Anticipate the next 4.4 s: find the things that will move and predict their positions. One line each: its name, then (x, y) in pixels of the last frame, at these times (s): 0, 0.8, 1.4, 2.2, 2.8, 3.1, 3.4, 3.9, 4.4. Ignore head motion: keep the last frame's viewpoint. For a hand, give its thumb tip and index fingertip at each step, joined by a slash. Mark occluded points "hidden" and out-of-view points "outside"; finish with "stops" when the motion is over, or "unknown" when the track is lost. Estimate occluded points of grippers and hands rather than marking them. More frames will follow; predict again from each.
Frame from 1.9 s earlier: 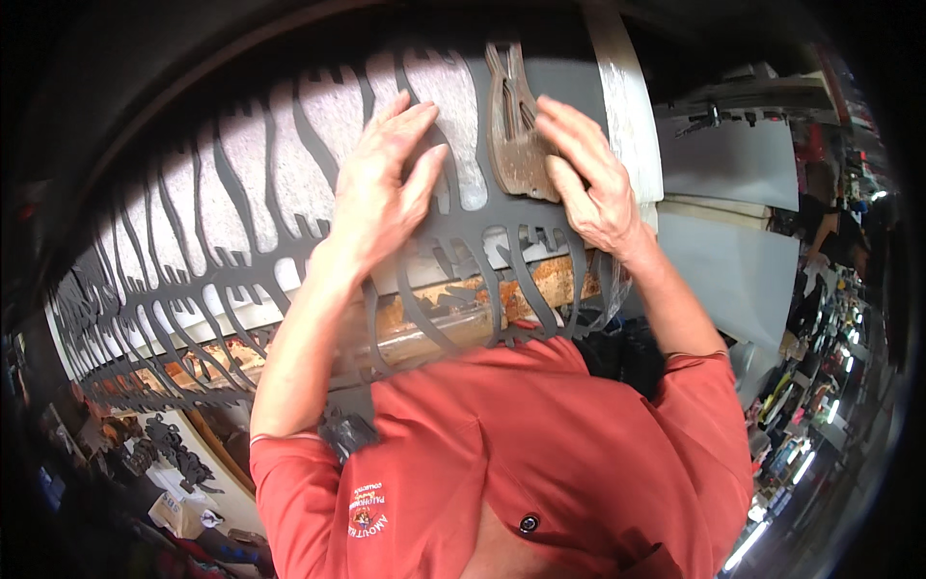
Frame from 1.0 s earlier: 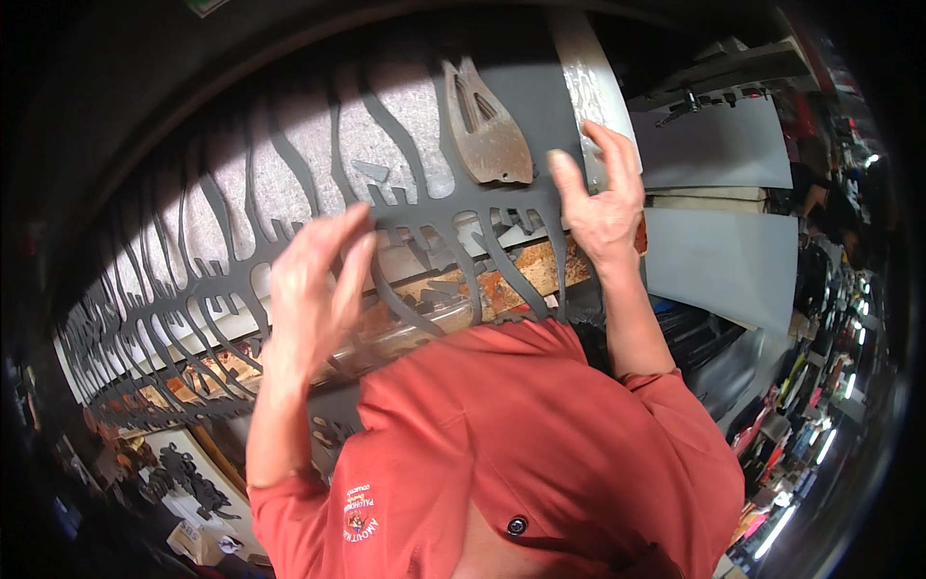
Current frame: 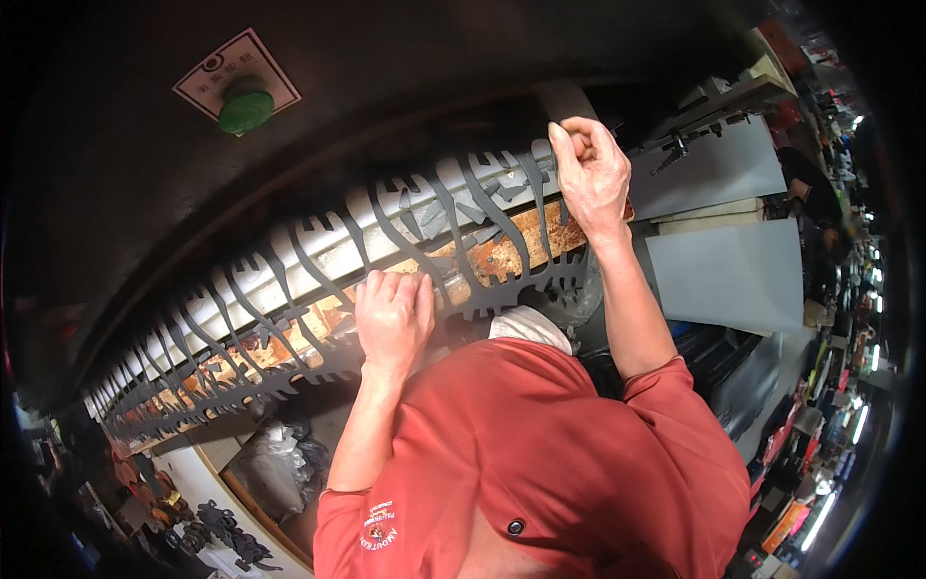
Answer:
metal cutting die: (456, 112) (456, 112) (456, 112) (456, 112) (443, 105) (455, 77) (489, 65) (480, 116) (474, 139)
large dark gray sheet with cutouts: (354, 195) (345, 212) (346, 214) (336, 213) stops
dark gray slotted cutout piece: hidden hidden hidden hidden hidden hidden (497, 86) (436, 104) (437, 114)
left hand: (424, 282)/(420, 281) (417, 270)/(411, 276) (422, 269)/(410, 278) (420, 315)/(418, 304) (429, 168)/(421, 128) (431, 167)/(421, 132) (434, 168)/(421, 132) (509, 183)/(477, 104) (408, 116)/(442, 110)
right hand: (554, 129)/(562, 127) (411, 233)/(414, 233) (457, 241)/(457, 236) (485, 187)/(486, 170) (439, 140)/(442, 98) (483, 102)/(463, 76) (529, 77)/(502, 63) (508, 117)/(479, 105) (506, 125)/(474, 113)

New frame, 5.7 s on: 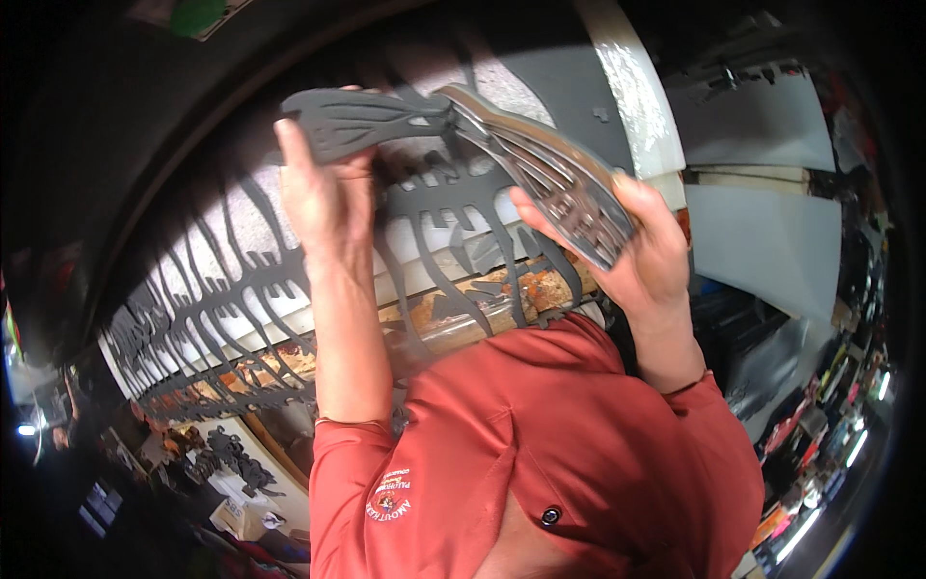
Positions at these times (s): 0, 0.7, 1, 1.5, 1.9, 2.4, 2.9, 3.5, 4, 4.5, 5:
metal cutting die: (547, 174) (531, 134) (530, 137) (587, 140) (617, 114) (572, 91) (568, 97) (580, 108) hidden hidden hidden
large dark gray sheet with cutouts: (391, 206) (391, 206) (391, 206) (391, 206) (391, 206) (391, 206) (391, 206) (377, 214) (361, 287) (347, 301) (347, 301)
sliding press table with white cutting board: (398, 239) (398, 239) (398, 239) (398, 239) (398, 239) (398, 239) (398, 239) (396, 243) (378, 283) (364, 310) (364, 310)
dark gray slotted cutout piece: (354, 120) (346, 161) (211, 224) (199, 268) (199, 268) (199, 268) (199, 268) hidden hidden hidden hidden
left hand: (265, 131)/(305, 100) (344, 163)/(339, 146) (214, 227)/(204, 227) (301, 140)/(288, 113) (610, 280)/(607, 261) (510, 169)/(513, 138) (486, 190)/(488, 161) (451, 297)/(449, 299) (444, 281)/(440, 283) (464, 281)/(455, 286) (466, 284)/(456, 290)
right hand: (618, 176)/(551, 150) (437, 207)/(437, 181) (513, 187)/(536, 125) (594, 199)/(614, 116) (648, 119)/(616, 90) (554, 125)/(577, 60) (561, 149)/(583, 70) (571, 134)/(587, 86) (289, 292)/(282, 278) (491, 255)/(487, 242) unknown

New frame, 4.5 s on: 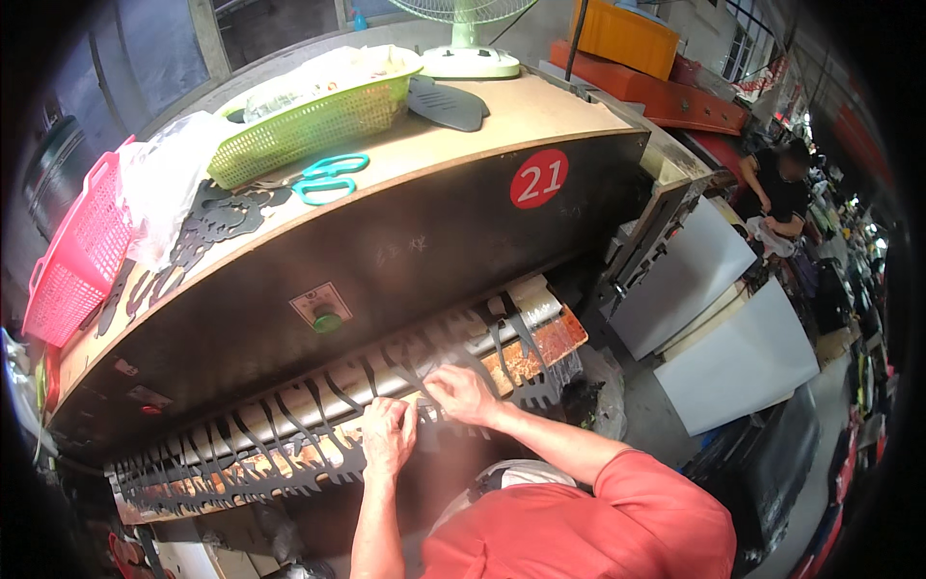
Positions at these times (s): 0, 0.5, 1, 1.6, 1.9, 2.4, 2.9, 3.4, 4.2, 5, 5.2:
large dark gray sheet with cutouts: (340, 398) (340, 398) (340, 398) (340, 398) (340, 398) (340, 398) (340, 398) (340, 398) (340, 398) (340, 398) (365, 402)
sliding press table with white cutting board: (347, 413) (347, 413) (347, 413) (347, 413) (347, 413) (347, 413) (347, 413) (347, 413) (347, 413) (347, 413) (372, 410)
pale green desk fan: (466, 26) (466, 26) (458, 37) (458, 37) (459, 42) (483, 45) (490, 51) (492, 44) (495, 45) hidden hidden
dark oval piece with slits: (446, 104) (446, 104) (446, 104) (446, 104) (446, 104) (446, 104) (446, 104) (435, 129) (447, 129) hidden hidden
left hand: (413, 407)/(409, 412) (417, 414)/(410, 417) (414, 420)/(409, 427) (411, 423)/(406, 430) (410, 423)/(404, 431) (408, 422)/(402, 430) (408, 419)/(402, 425) (406, 417)/(400, 427) (406, 418)/(402, 426) (414, 417)/(406, 418) (421, 417)/(412, 421)
right hand: (425, 381)/(423, 376) (477, 107)/(477, 102) (472, 87)/(455, 66) (466, 75)/(469, 50) (471, 85)/(477, 57) (501, 97)/(500, 63) (507, 98)/(504, 66) (431, 134)/(448, 92) (434, 76)/(434, 81) (564, 127)/(555, 132) (511, 301)/(510, 297)

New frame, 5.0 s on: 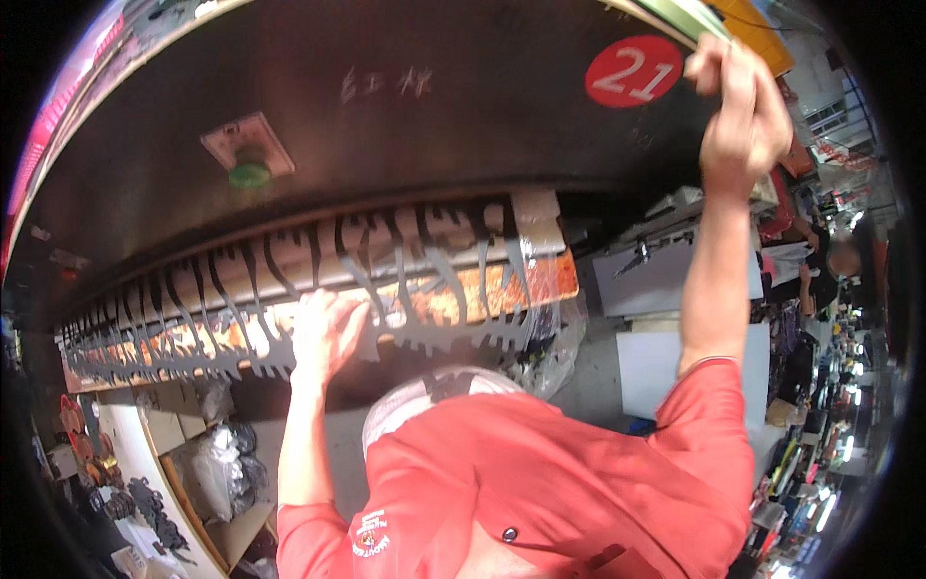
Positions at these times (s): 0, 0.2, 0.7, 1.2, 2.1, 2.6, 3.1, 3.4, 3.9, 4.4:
metal cutting die: hidden hidden (478, 182) (472, 183) (527, 183) (467, 186) (424, 209) (436, 220) (444, 219) (361, 208)
large dark gray sheet with cutouts: (311, 268) (308, 284) (327, 238) (234, 269) stops
sliding press table with white cutting board: (318, 287) (315, 293) (331, 272) (253, 301) stops
dark gray slotted cutout piece: hidden hidden hidden hidden (533, 168) (459, 155) (386, 182) (391, 185) (277, 171) (193, 216)
left hand: (363, 310)/(354, 309) (372, 313)/(360, 315) (375, 319)/(363, 328) (388, 175)/(392, 168) (426, 159)/(421, 134) (420, 170)/(451, 143) (369, 171)/(391, 176) (384, 195)/(399, 190) (262, 167)/(282, 161) (203, 216)/(197, 211)
right hand: (708, 55)/(687, 51) (525, 214)/(527, 208) (508, 234)/(510, 227) (437, 162)/(473, 133) (523, 185)/(594, 149) (424, 226)/(473, 148) (398, 243)/(435, 169) (408, 255)/(447, 182) (426, 244)/(486, 172) (361, 205)/(359, 159)

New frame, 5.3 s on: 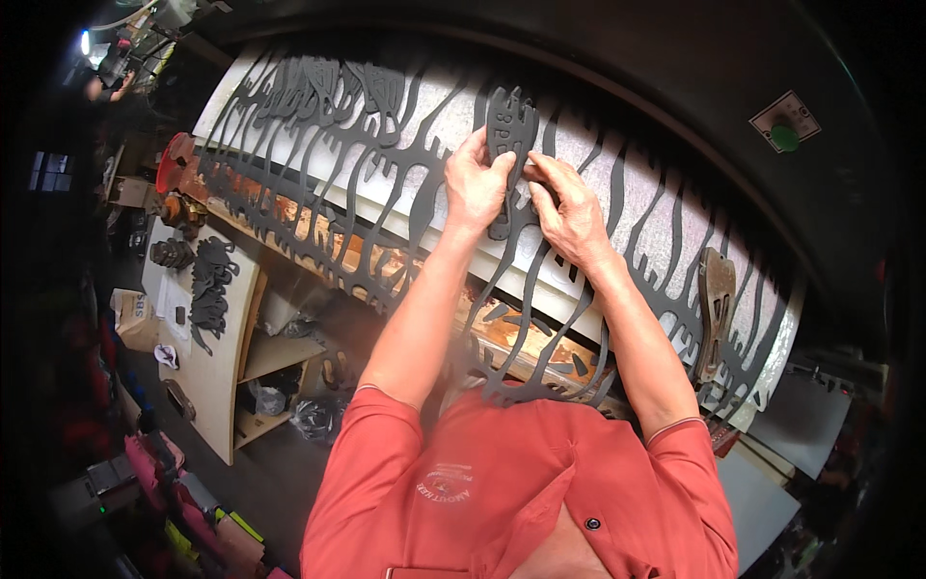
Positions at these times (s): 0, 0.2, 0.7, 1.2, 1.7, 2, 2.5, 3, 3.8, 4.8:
metal cutting die: (715, 307) (715, 307) (715, 307) (715, 307) (715, 307) (715, 307) (715, 307) hidden hidden (718, 285)
large dark gray sheet with cutouts: (441, 181) (441, 181) (441, 181) (441, 181) (441, 181) (441, 181) (441, 181) (441, 181) (441, 181) (510, 209)
dark gray slotted cutout piece: (508, 145) (423, 101) (406, 88) hidden hidden hidden hidden hidden hidden hidden
stack of dark gray cutout pieces: (307, 90) (307, 90) (307, 90) (333, 95) (326, 89) (305, 81) (250, 145) (218, 246) (230, 311) hidden
left hand: (505, 152)/(498, 125) (426, 108)/(423, 97) (409, 86)/(393, 71) (305, 87)/(296, 77) (314, 88)/(303, 75) (293, 87)/(300, 76) (251, 164)/(261, 144) (207, 254)/(216, 237) (208, 317)/(200, 334) (497, 178)/(487, 169)
right hand: (536, 188)/(531, 155) (538, 183)/(536, 156) (562, 188)/(558, 168) (355, 84)/(384, 60) (326, 97)/(347, 70) (300, 97)/(315, 71) (261, 166)/(255, 126) (260, 204)/(240, 178) (303, 192)/(287, 187) (712, 289)/(751, 298)

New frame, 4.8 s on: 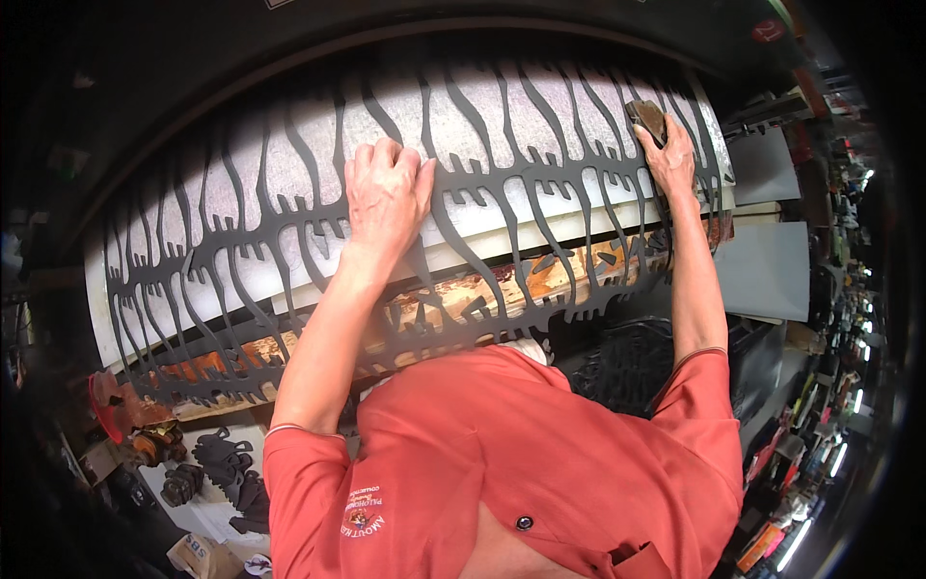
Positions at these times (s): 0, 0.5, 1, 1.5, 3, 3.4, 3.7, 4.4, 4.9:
metal cutting die: (650, 124) (684, 131) (463, 126) (422, 143) (450, 175) (323, 185) (138, 278) (120, 286) (118, 290)
large dark gray sheet with cutouts: (456, 185) (396, 245) (348, 243) (335, 242) (336, 237) (260, 264) (247, 277) (248, 245) (248, 245)
left hand: (429, 166)/(414, 165) (463, 204)/(443, 214) (508, 278)/(495, 284) (525, 284)/(518, 287) (134, 307)/(136, 323) (137, 305)/(134, 302) (136, 309)/(133, 302) (141, 312)/(130, 296) (134, 302)/(129, 289)
right hand: (638, 130)/(668, 115) (670, 134)/(688, 122) (480, 137)/(494, 82) (444, 142)/(452, 92) (428, 188)/(463, 131) (353, 213)/(356, 141) (195, 284)/(143, 269) (161, 312)/(139, 269) (152, 308)/(133, 263)

